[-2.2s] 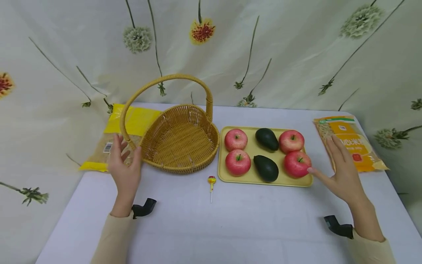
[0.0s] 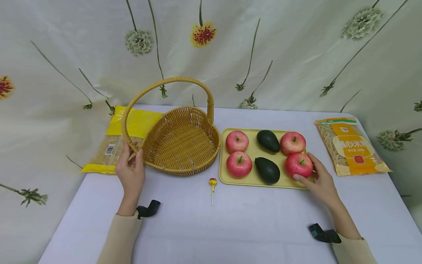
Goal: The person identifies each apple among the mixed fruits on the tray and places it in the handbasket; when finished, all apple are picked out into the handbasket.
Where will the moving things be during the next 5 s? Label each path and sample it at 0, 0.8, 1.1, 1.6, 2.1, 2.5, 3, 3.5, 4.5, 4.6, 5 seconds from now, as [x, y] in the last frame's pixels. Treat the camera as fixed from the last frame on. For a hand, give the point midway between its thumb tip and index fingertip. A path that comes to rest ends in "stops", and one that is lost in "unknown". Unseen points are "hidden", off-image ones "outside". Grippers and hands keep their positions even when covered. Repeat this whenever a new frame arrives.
red apple: [299, 166] [298, 167] [299, 166] [302, 157] [284, 143] [251, 133] [214, 127] [183, 127] [169, 131] [168, 132] [168, 136]
right hand: [292, 163] [291, 163] [293, 163] [295, 153] [277, 139] [244, 131] [206, 124] [175, 124] [161, 129] [161, 130] [160, 134]

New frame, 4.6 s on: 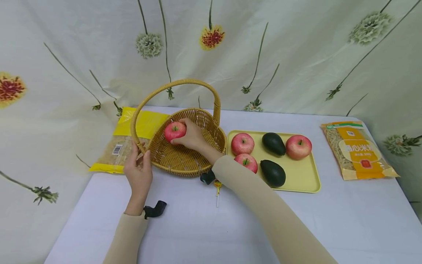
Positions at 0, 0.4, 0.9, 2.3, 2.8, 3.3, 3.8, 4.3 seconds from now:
right hand: [168, 131] [167, 135] [167, 135] [197, 138] [244, 145] [289, 137] [307, 134] [305, 135]

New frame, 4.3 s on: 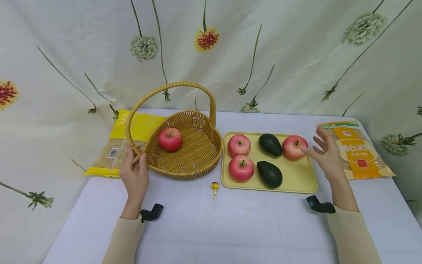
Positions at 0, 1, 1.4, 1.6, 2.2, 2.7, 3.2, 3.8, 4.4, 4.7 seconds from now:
red apple: [295, 148] [295, 148] [295, 148] [295, 148] [295, 148] [296, 148] [303, 144] [295, 139] [253, 137] [225, 136]
right hand: [302, 135] [295, 142] [292, 143] [291, 144] [289, 145] [288, 145] [297, 140] [287, 136] [246, 136] [218, 135]

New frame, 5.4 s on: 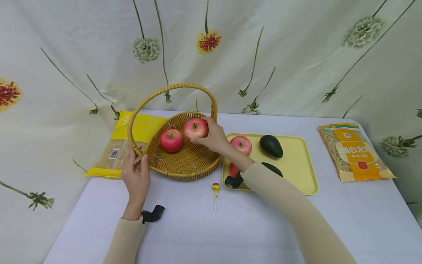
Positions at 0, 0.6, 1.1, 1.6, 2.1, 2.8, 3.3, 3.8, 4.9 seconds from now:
right hand: [189, 128] [184, 128] [184, 128] [185, 127] [185, 127] [188, 125] [220, 134] [246, 145] [245, 155]

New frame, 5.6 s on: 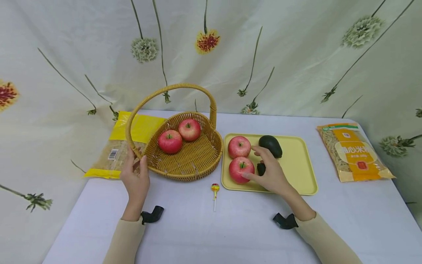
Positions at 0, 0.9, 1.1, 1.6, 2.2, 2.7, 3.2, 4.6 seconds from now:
red apple: [241, 170] [241, 169] [241, 169] [241, 169] [242, 168] [238, 150] [205, 146] [172, 161]
right hand: [238, 161] [233, 169] [233, 169] [233, 169] [233, 168] [227, 150] [196, 145] [164, 160]

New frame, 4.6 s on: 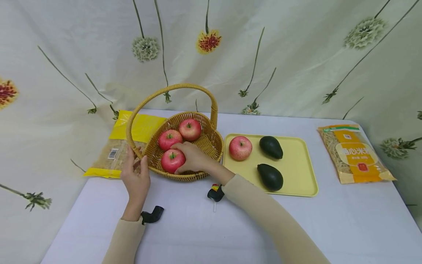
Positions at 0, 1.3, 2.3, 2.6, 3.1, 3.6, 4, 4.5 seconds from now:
right hand: [164, 160] [202, 146] [240, 133] [237, 135] [234, 141] [233, 142] stops

